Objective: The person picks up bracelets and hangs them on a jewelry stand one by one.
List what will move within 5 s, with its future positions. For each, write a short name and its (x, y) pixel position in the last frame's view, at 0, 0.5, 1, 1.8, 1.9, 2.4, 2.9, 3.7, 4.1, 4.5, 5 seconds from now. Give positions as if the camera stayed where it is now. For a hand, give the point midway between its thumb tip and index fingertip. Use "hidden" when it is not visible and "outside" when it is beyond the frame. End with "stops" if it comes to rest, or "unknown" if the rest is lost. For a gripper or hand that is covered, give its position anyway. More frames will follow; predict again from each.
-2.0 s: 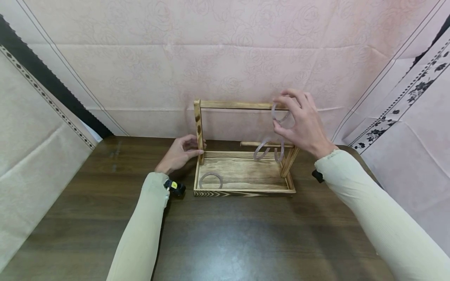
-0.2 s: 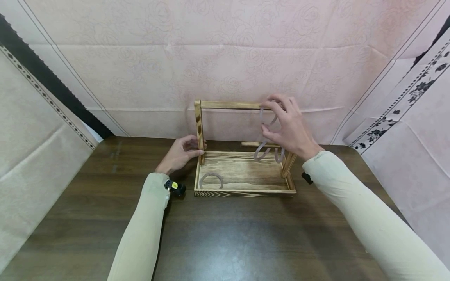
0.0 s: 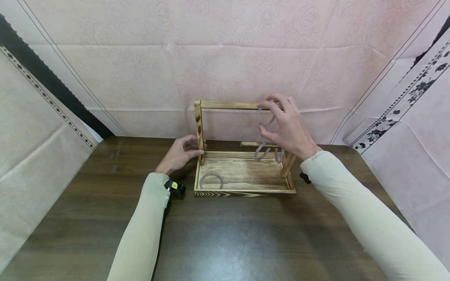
pale lilac translucent bangle: (266, 116) (261, 115) (257, 115) (248, 116) (246, 116) (242, 115) (238, 114) (231, 115) (228, 115) (225, 115) (224, 115)
right hand: (258, 116) (252, 116) (248, 116) (238, 116) (237, 116) (233, 117) (230, 117) (222, 116) (219, 116) stops

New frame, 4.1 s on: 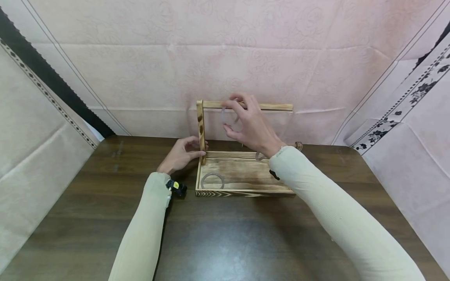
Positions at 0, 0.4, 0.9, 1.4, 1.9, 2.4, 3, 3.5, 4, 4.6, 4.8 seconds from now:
right hand: (221, 116) (218, 116) (219, 116) (222, 120) (226, 123) (224, 131) (222, 144) (218, 157) (214, 165) (209, 169) (208, 172)

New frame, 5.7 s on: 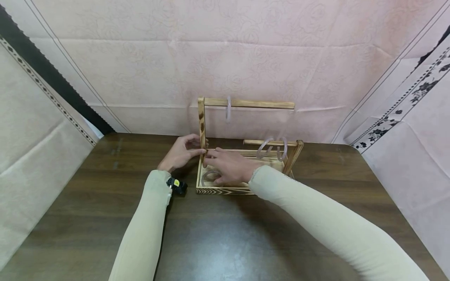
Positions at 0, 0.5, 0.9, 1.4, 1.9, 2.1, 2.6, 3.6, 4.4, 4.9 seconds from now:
pale lilac translucent bangle: (212, 180) (212, 180) (212, 178) (212, 178) (214, 176) (215, 176) (215, 176) (213, 174) (215, 172) (214, 170)

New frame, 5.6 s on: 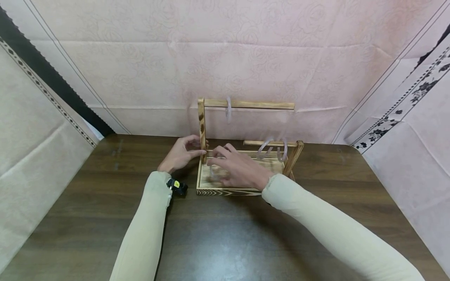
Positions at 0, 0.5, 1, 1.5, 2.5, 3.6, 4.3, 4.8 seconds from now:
pale lilac translucent bangle: (217, 169) (221, 167) (225, 164) (229, 160) (241, 152) (252, 145) (258, 138) (262, 135)
right hand: (211, 174) (214, 171) (217, 168) (220, 164) (232, 154) (243, 145) (251, 139) (255, 134)

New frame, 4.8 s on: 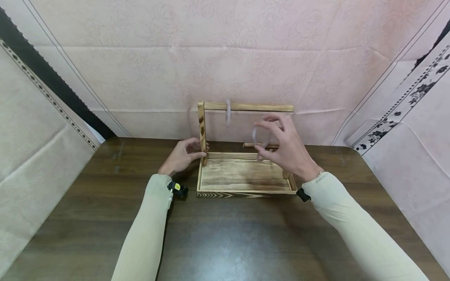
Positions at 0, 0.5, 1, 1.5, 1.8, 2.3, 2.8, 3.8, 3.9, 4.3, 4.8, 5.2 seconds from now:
pale lilac translucent bangle: (262, 137) (267, 132) (272, 128) (277, 125) (281, 123) (284, 121) (286, 119) (281, 115) (279, 115) (274, 116) (268, 116) (264, 116)
right hand: (254, 136) (259, 131) (265, 127) (271, 125) (275, 121) (279, 120) (281, 118) (275, 115) (273, 115) (268, 116) (262, 116) (258, 117)

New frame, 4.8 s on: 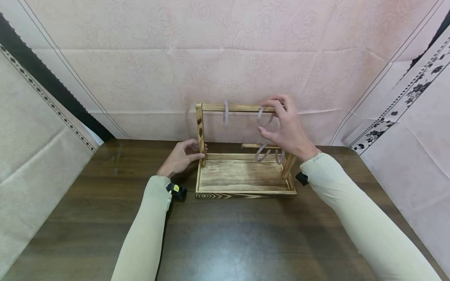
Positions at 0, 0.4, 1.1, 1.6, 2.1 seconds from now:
pale lilac translucent bangle: (266, 117) (262, 117) (256, 118) stops
right hand: (260, 117) (256, 118) (251, 118) stops

